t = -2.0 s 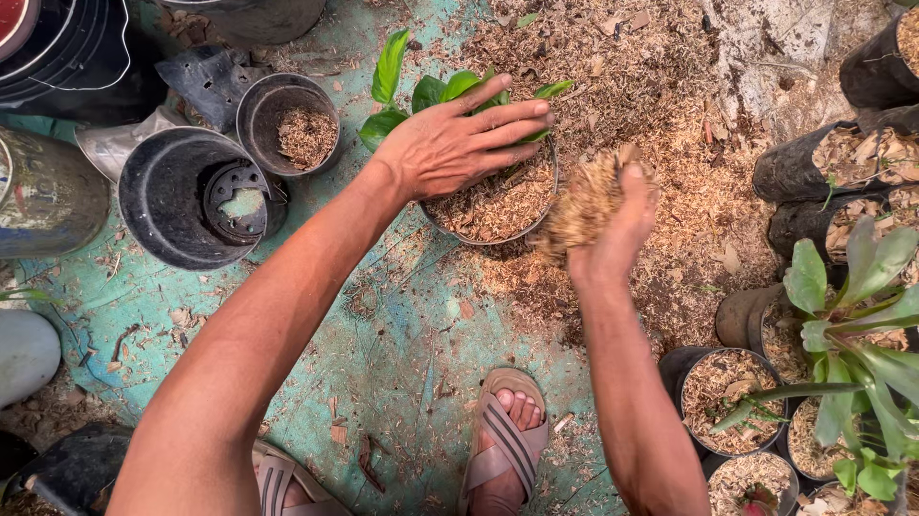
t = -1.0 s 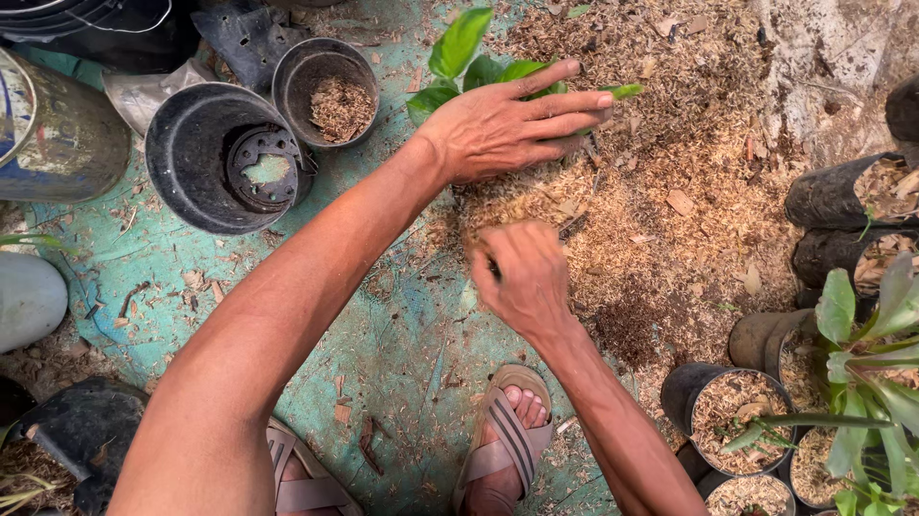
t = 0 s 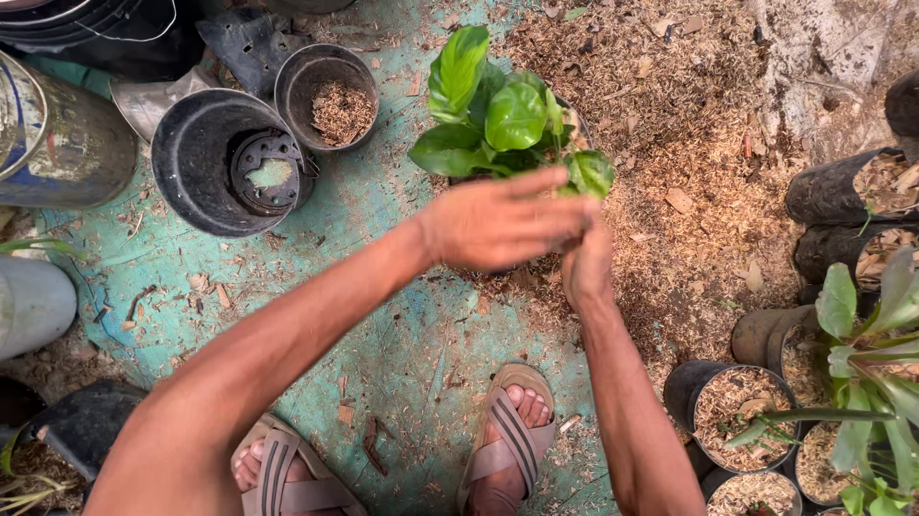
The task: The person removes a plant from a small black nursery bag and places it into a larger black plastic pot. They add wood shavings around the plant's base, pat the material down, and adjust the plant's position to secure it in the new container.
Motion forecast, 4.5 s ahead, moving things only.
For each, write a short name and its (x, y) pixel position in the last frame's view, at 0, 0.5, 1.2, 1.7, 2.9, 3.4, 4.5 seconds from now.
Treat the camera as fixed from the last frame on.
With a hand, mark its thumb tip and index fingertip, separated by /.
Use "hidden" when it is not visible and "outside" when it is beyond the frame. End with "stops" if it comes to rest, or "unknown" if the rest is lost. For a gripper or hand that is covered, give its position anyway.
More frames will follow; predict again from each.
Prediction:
green leafy plant: (503, 118) (511, 128) (541, 136) (545, 133) (533, 118) (530, 124) (517, 112)
black plastic pot filled with shavings: (517, 163) (515, 174) (510, 162) (513, 163) (502, 162) stops
left hand: (542, 224)/(554, 233) (452, 237)/(433, 208) (466, 170)/(447, 105) (456, 136)/(456, 110) (458, 206)/(434, 149) (494, 218)/(473, 170) (469, 185)/(463, 164)
right hand: (606, 202)/(595, 175) (577, 186)/(563, 178) (539, 210)/(535, 207) (547, 203)/(553, 196) (537, 202)/(568, 183) (519, 201)/(530, 185) (532, 159)/(530, 135)

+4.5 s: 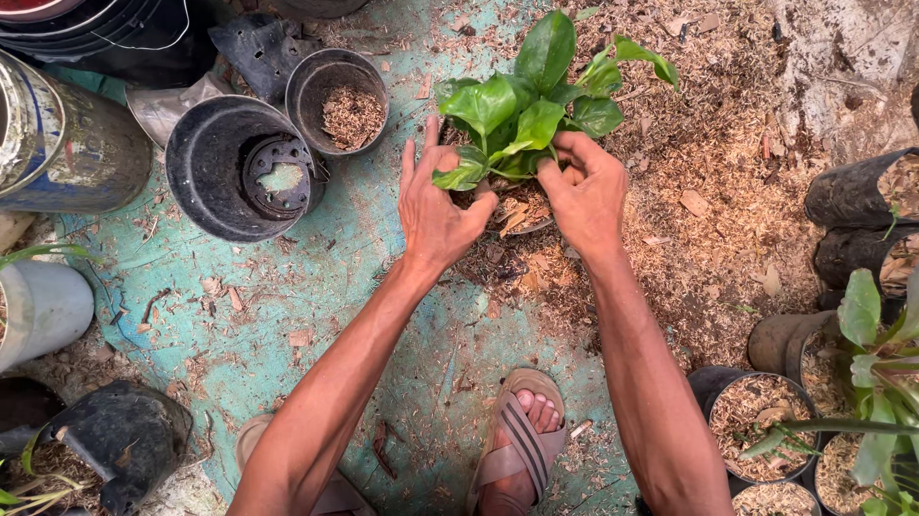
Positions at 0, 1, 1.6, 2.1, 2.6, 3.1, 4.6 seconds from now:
green leafy plant: (528, 118) (532, 124) (526, 120) (529, 111) (526, 122) (524, 121) (510, 120)
left hand: (479, 191)/(473, 169) (493, 197)/(480, 170) (473, 174)/(467, 154) (490, 176)/(476, 137) (500, 205)/(495, 170) (499, 183)/(472, 131) (511, 163)/(513, 131)
right hand: (543, 164)/(541, 140) (521, 191)/(531, 169) (528, 201)/(536, 159) (514, 176)/(521, 155) (512, 177)/(519, 154) (503, 206)/(552, 143) (577, 220)/(606, 196)

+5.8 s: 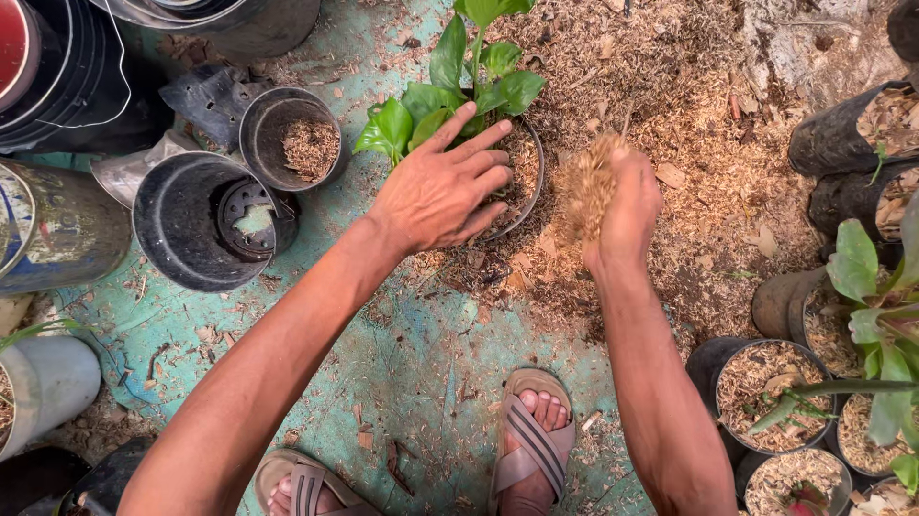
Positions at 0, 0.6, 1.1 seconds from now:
handful of wood shavings: (592, 186) (526, 184) hidden
left hand: (498, 204)/(495, 178) (478, 209)/(469, 206) (505, 207)/(510, 189)
right hand: (616, 161)/(603, 156) (519, 216)/(536, 175) (544, 200)/(550, 165)

